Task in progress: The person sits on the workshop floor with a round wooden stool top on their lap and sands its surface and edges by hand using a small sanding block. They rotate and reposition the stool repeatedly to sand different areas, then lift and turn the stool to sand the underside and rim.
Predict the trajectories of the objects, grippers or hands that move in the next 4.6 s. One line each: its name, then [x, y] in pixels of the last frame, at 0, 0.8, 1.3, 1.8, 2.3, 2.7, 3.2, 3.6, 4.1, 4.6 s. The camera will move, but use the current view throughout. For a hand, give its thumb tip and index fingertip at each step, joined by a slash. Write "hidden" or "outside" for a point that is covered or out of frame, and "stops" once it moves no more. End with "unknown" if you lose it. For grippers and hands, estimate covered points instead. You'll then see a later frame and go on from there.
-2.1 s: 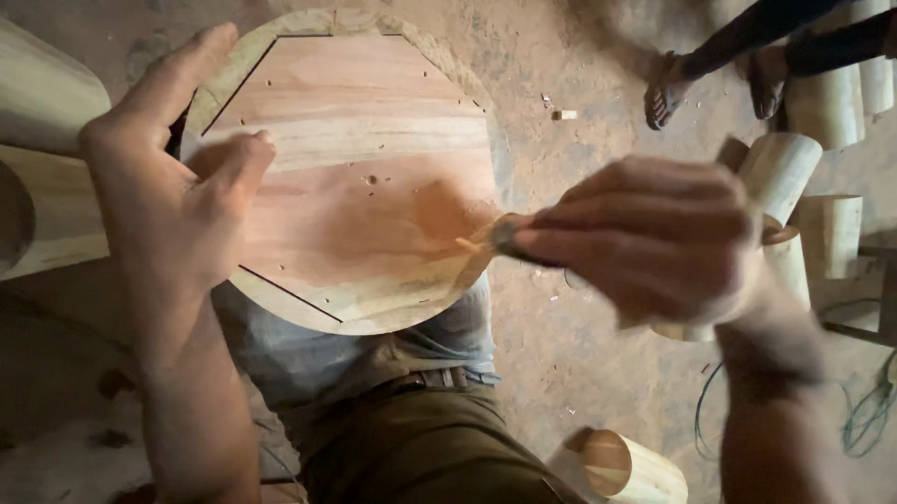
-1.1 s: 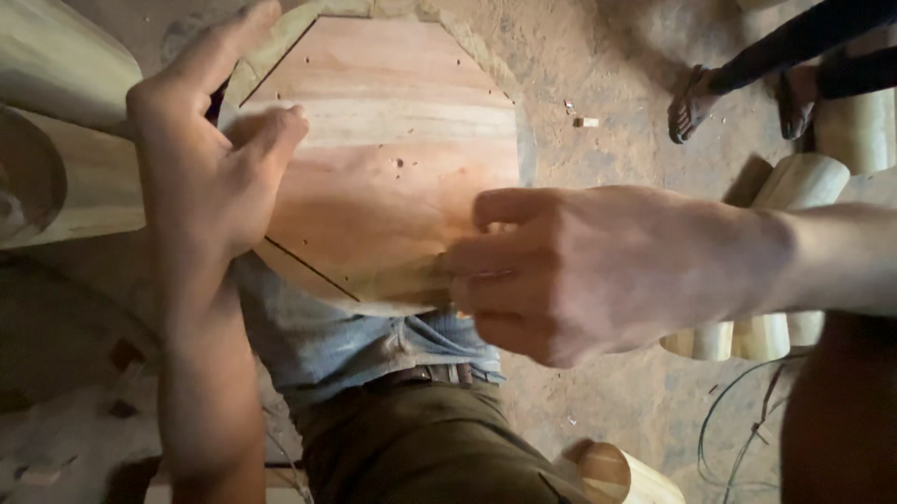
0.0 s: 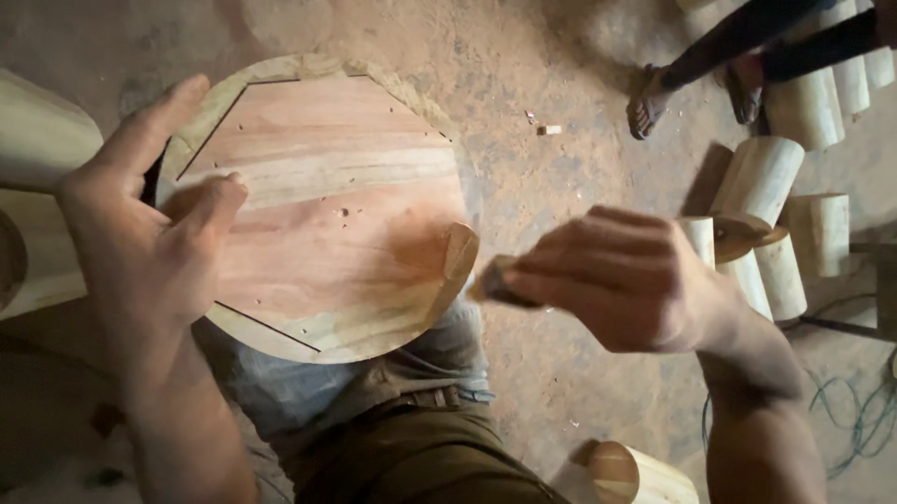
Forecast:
round wooden stool: [315, 210] [319, 214] [322, 211] [333, 218] [332, 206] [347, 194] [358, 189] [360, 189] [343, 190] [347, 185]
small dark sanding block / scraper: [500, 281] [415, 389] [520, 126] [503, 2] [480, 325] [433, 337] [414, 354] [426, 338] [464, 327] [357, 343]
left hand: [226, 173]/[194, 87] [225, 180]/[194, 87] [171, 185]/[203, 126] [216, 296]/[184, 225] [199, 179]/[189, 155] [210, 191]/[200, 169] [207, 187]/[197, 167] stops
right hand: [522, 288]/[510, 276] [456, 396]/[440, 383] [539, 145]/[526, 135] [522, 18]/outside [479, 359]/[483, 351] [447, 375]/[421, 378] [432, 391]/[417, 393] [453, 370]/[432, 362] [488, 360]/[472, 348] [401, 370]/[398, 367]

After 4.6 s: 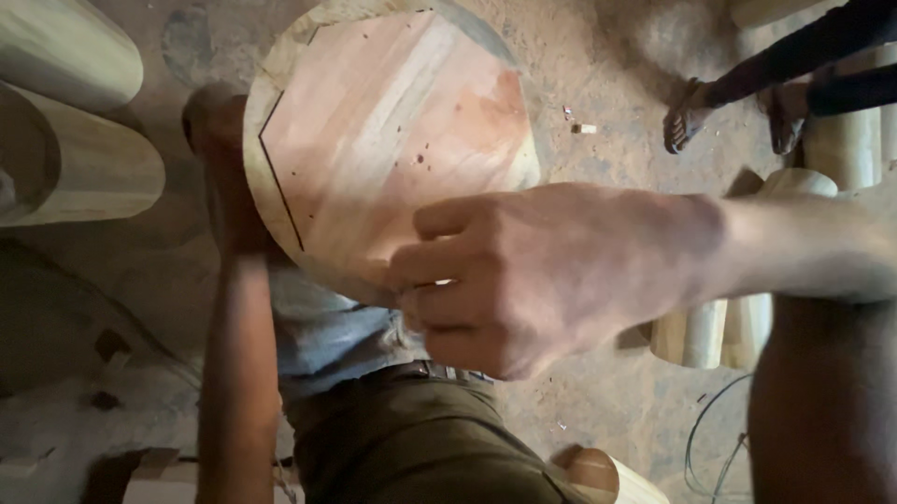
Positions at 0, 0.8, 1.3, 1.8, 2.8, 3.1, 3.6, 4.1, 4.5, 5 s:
round wooden stool: [391, 148] [371, 161] [408, 147] [395, 150] [375, 158] [396, 163] [405, 184] [415, 196] [422, 206] [414, 197]
small dark sanding block / scraper: [401, 287] [560, 246] [449, 303] [413, 286] [527, 209] [418, 138] [479, 112] [392, 245] [372, 180] [435, 143]
left hand: [261, 122]/[253, 106] [267, 134]/[261, 121] [272, 124]/[266, 113] [271, 121]/[266, 112] [267, 117]/[264, 112] [270, 51]/[266, 50] [259, 52]/[259, 54] [263, 55]/[260, 59] [250, 51]/[250, 57] [267, 46]/[264, 49]
right hand: [439, 322]/[440, 316] [583, 272]/[571, 252] [453, 335]/[433, 336] [448, 304]/[449, 306] [553, 215]/[553, 202] [451, 157]/[434, 139] [499, 137]/[499, 131] [431, 224]/[411, 218] [408, 188]/[389, 195] [447, 163]/[448, 157]

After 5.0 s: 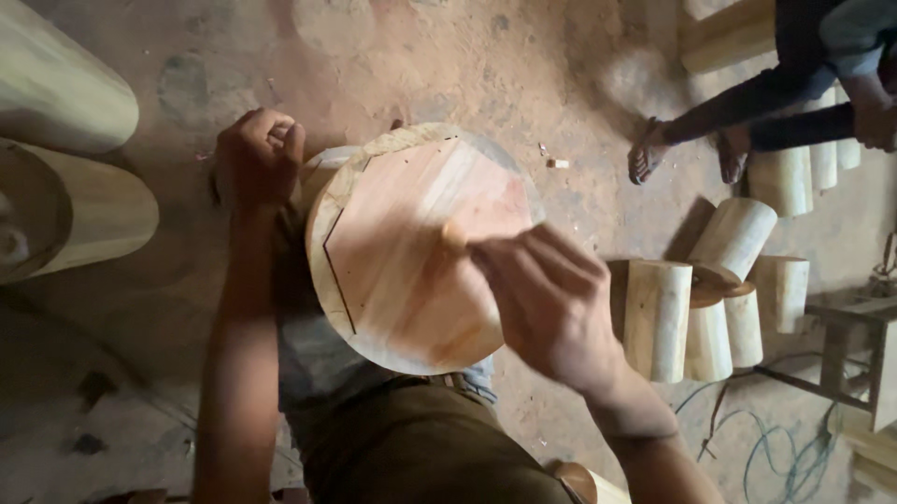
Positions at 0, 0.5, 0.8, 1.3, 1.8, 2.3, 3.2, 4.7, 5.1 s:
round wooden stool: [423, 248] [430, 251] [424, 250] [424, 255] [427, 263] [433, 271] [425, 269] [421, 281] [402, 291]
small dark sanding block / scraper: [464, 244] [458, 271] [447, 278] [515, 250] [431, 195] [414, 190] [422, 183] [471, 196] [419, 158]
right hand: [474, 259]/[474, 254] [495, 299]/[473, 279] [482, 296]/[466, 288] [539, 256]/[521, 251] [450, 202]/[444, 193] [440, 219]/[421, 204] [447, 200]/[432, 192] [480, 210]/[467, 198] [458, 148]/[429, 163]

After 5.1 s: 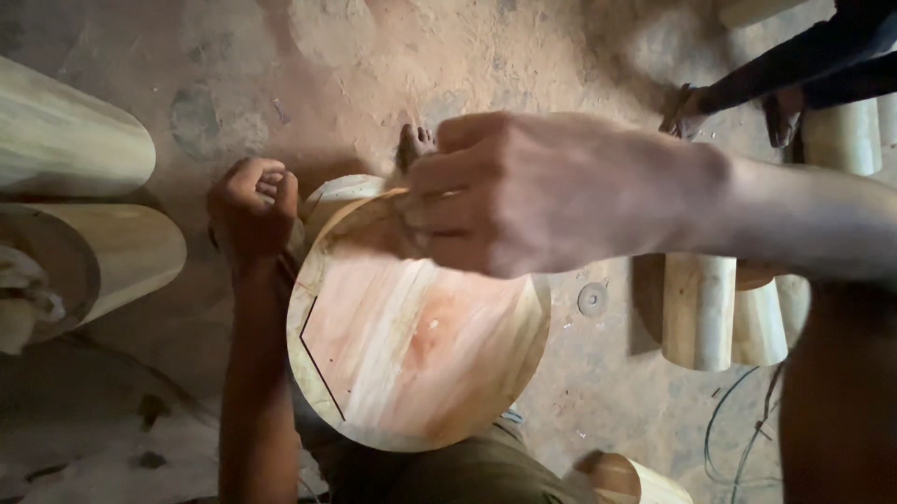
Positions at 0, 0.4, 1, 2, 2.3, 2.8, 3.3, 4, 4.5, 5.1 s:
round wooden stool: [418, 319] [416, 306] [404, 272] [438, 246] [444, 250] [450, 247] [454, 247] [456, 248] [457, 241] [455, 241]
small dark sanding block / scraper: [408, 221] [534, 199] [562, 150] [401, 370] [360, 350] [390, 305] [380, 426] [376, 364] [403, 429] [426, 380]
left hand: [281, 171]/[280, 166] [287, 172]/[283, 167] [292, 248]/[310, 229] [326, 228]/[325, 214] [308, 220]/[320, 209] [314, 212]/[324, 203] stops
right hand: [449, 205]/[418, 227] [580, 202]/[560, 203] [565, 164]/[537, 197] [429, 366]/[419, 372] [397, 368]/[367, 368] [419, 315]/[417, 308] [404, 412]/[391, 420] [398, 350]/[374, 360] [439, 432]/[426, 429] [458, 403]/[435, 384]

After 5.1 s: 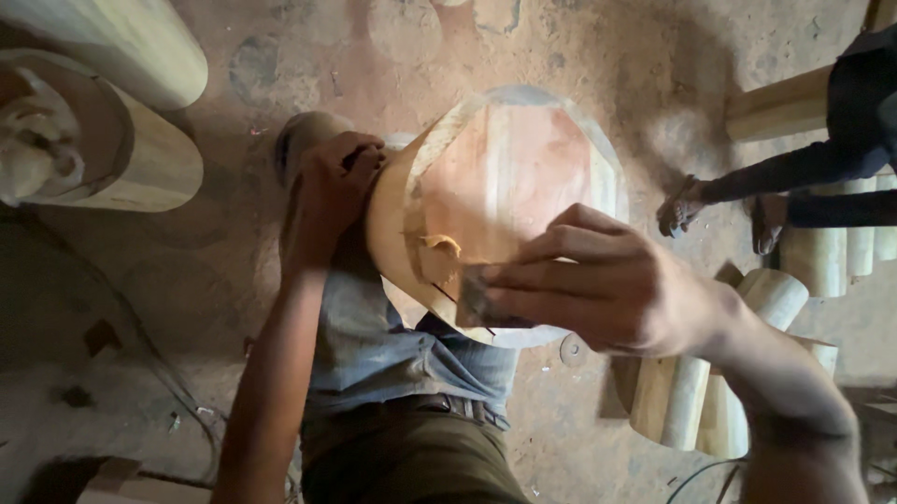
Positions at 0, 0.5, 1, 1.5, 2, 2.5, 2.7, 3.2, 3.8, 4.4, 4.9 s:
small dark sanding block / scraper: [481, 294] [440, 239] [509, 315] [460, 369] [477, 319] [478, 329] [499, 372] [482, 318] [506, 334] [461, 317] [569, 372]
right hand: [508, 327]/[493, 296] [447, 244]/[457, 243] [518, 326]/[521, 317] [475, 376]/[473, 369] [493, 362]/[483, 341] [457, 344]/[458, 335] [506, 391]/[505, 379] [501, 356]/[491, 341] [505, 357]/[501, 357] [480, 327]/[485, 326] [589, 384]/[573, 366]

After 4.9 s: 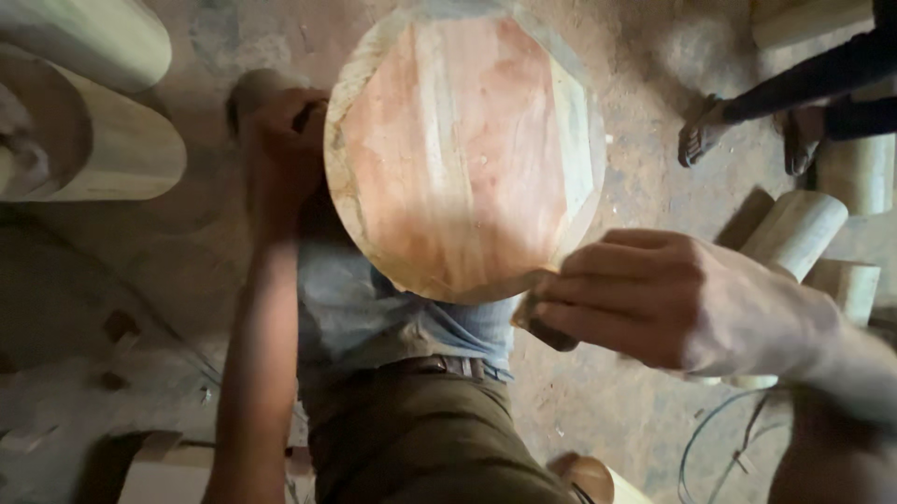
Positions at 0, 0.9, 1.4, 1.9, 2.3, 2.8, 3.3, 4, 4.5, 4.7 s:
round wooden stool: [464, 151] [471, 137] [470, 163] [457, 172] [421, 153] [410, 151] [396, 106] [425, 27] [373, 43] [323, 83]
small dark sanding block / scraper: [544, 316] [392, 304] [778, 210] [690, 131] [631, 96] [576, 111] [503, 168] [559, 79] [471, 91] [410, 140]
left hand: [324, 108]/[328, 97] [326, 104]/[332, 100] [328, 134]/[342, 109] [349, 217]/[345, 144] [310, 138]/[328, 105] [304, 141]/[332, 124] [302, 9]/[297, 10] [409, 1]/outside outside [307, 44]/outside
right hand: [566, 328]/[546, 310] [411, 360]/[459, 361] [856, 227]/[837, 218] [710, 120]/[684, 98] [639, 119]/[620, 104] [574, 124]/[536, 98] [478, 80]/[451, 55] [567, 89]/[535, 87] [480, 99]/[481, 91] [438, 149]/[428, 142]

